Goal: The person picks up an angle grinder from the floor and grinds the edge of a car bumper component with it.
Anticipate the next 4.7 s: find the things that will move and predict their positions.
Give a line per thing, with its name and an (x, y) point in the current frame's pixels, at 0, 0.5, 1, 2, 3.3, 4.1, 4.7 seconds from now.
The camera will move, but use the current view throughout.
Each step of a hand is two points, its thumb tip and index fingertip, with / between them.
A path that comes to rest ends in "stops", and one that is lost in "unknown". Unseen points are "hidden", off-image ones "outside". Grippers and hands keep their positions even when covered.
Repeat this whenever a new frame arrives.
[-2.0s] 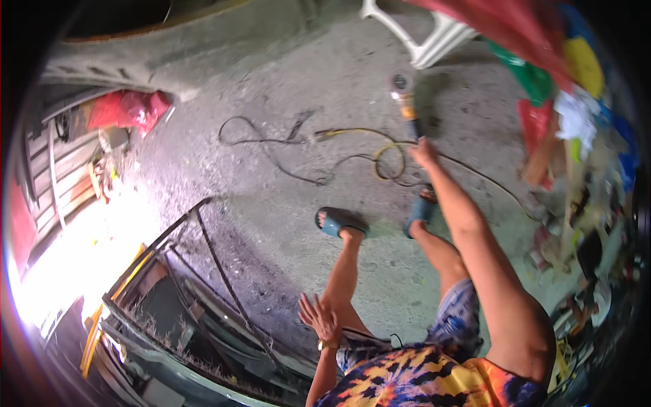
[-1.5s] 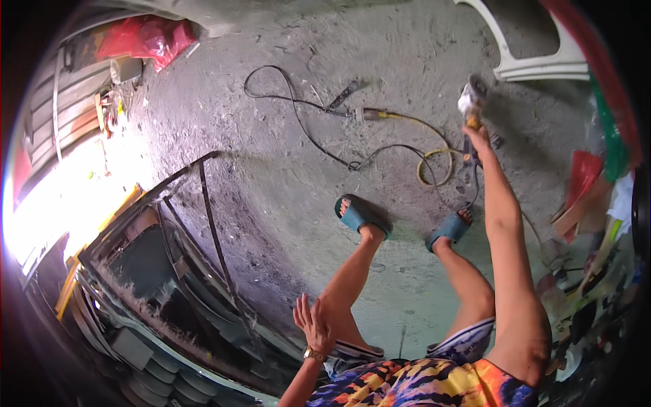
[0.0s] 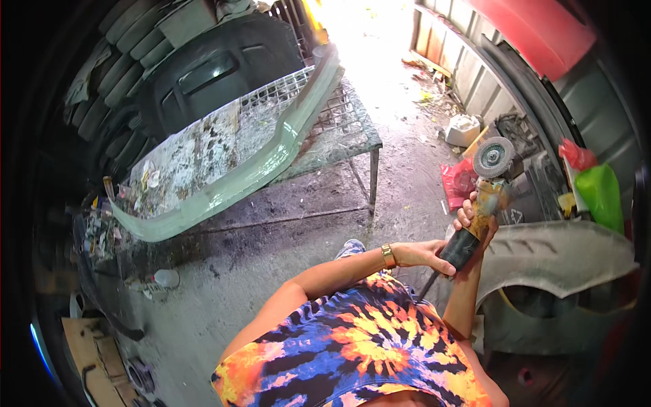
yellow and black angle grinder: (480, 212) (470, 119) (459, 79) (393, 65) (378, 60) (384, 68) (369, 66)
long grey-green car bumper piece: (267, 163) (267, 163) (278, 148) (301, 118) (303, 129) stops
left hand: (452, 272)/(463, 257) (463, 170)/(459, 145) (297, 139)/(282, 145) (309, 100)/(294, 102) (384, 67)/(377, 76) (394, 89)/(379, 73) (381, 72)/(378, 79)
right hand: (496, 219)/(473, 196) (476, 107)/(460, 99) (459, 66)/(452, 65) (389, 64)/(388, 66) (374, 50)/(368, 60) (384, 61)/(376, 69) (365, 58)/(357, 69)

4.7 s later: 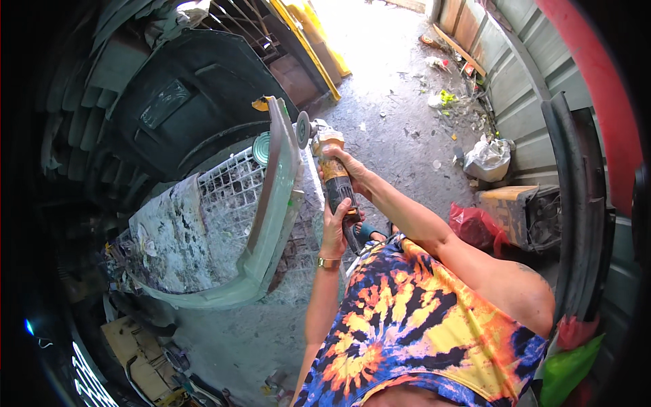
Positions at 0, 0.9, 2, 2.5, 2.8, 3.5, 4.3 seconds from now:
left hand: (346, 199)/(346, 194) (344, 199)/(348, 195) (351, 199)/(355, 194) (346, 201)/(353, 196) (353, 205)/(355, 198) (343, 215)/(346, 206) (347, 211)/(353, 203)

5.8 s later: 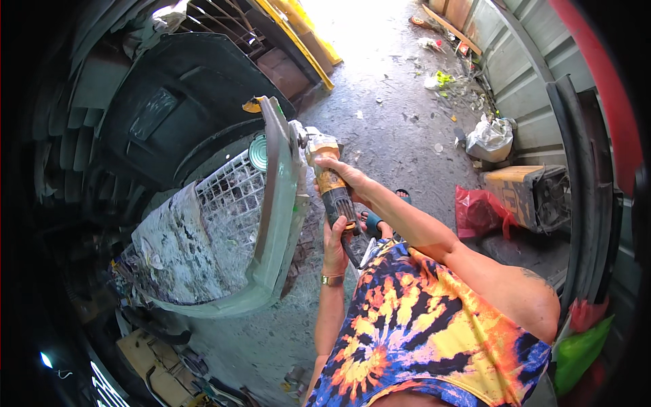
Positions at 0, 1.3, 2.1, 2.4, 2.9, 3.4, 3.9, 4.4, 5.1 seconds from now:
yellow and black angle grinder: (328, 174) (361, 156) (342, 176) (322, 185) (301, 191) (304, 192) (310, 197) stops
long grey-green car bumper piece: (264, 279) (264, 279) (252, 260) (253, 272) stops
left hand: (340, 217)/(348, 208) (314, 201)/(295, 187) (232, 190)/(222, 186) (294, 227)/(302, 233) (338, 226)/(317, 217) (342, 232)/(328, 219) (353, 234)/(332, 216) (356, 237)/(334, 218) unknown
right hand: (319, 158)/(314, 172) (350, 141)/(350, 142) (331, 175)/(330, 168) (310, 191)/(307, 177) (291, 199)/(296, 176) (295, 201)/(302, 185) (299, 211)/(319, 191) stops

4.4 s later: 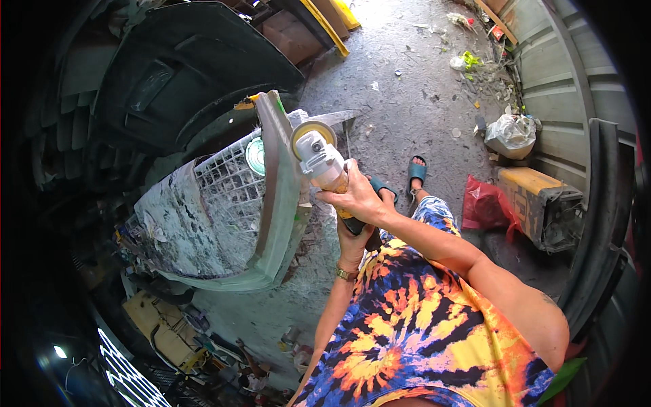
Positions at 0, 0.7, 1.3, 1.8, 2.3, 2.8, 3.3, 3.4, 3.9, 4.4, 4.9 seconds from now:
yellow and black angle grinder: (332, 177) (334, 177) (333, 177) (331, 175) (330, 176) (333, 175) (337, 175) (338, 176) (334, 179) (333, 174) (348, 174)
right hand: (319, 196)/(341, 172) (319, 196)/(343, 173) (320, 195)/(343, 171) (320, 194)/(343, 171) (320, 196)/(341, 172) (321, 195)/(343, 171) (324, 194)/(346, 170) (326, 195)/(346, 172) (321, 199)/(342, 176) (320, 195)/(341, 171) (334, 185)/(350, 168)

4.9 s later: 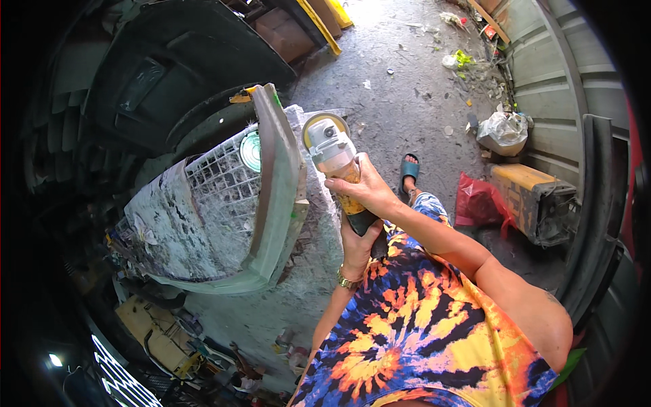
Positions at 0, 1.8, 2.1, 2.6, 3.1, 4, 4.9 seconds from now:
yellow and black angle grinder: (342, 171) (372, 167) (369, 167) (367, 168) (366, 173) (353, 144) (332, 174)
long grey-green car bumper piece: (263, 264) (249, 247) (245, 248) (248, 251) (250, 245) (259, 269) (259, 269)
left hand: (379, 220)/(363, 201) (262, 164)/(221, 154) (255, 173)/(217, 162) (246, 170)/(215, 164) (222, 125)/(169, 115) (314, 184)/(315, 186) (363, 221)/(336, 211)
right hand: (328, 183)/(343, 165) (359, 178)/(370, 155) (357, 179)/(367, 157) (356, 180)/(364, 158) (358, 184)/(362, 161) (347, 149)/(340, 143) (321, 165)/(317, 168)

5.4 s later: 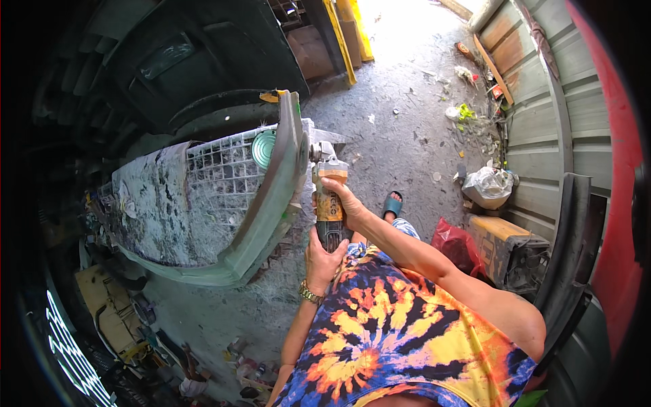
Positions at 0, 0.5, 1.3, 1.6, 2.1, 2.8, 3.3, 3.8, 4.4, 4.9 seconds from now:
yellow and black angle grinder: (330, 191) (331, 191) (334, 191) (335, 184) (342, 178) (344, 171) (343, 141) (345, 176) (341, 138) (347, 197)
left hand: (348, 241)/(324, 227) (348, 240)/(324, 224) (351, 238)/(330, 226) (355, 230)/(335, 218) (365, 223)/(344, 214) (367, 218)/(346, 208) (367, 189)/(345, 181) (369, 224)/(347, 214) (365, 187)/(343, 179) (370, 243)/(346, 231)
right hand: (324, 179)/(318, 183) (325, 179)/(318, 181) (327, 178)/(321, 180) (329, 170)/(325, 172) (335, 163)/(333, 165) (337, 157)/(334, 159) (337, 125)/(333, 131) (339, 162)/(335, 163) (337, 122)/(330, 129) (343, 183)/(336, 184)

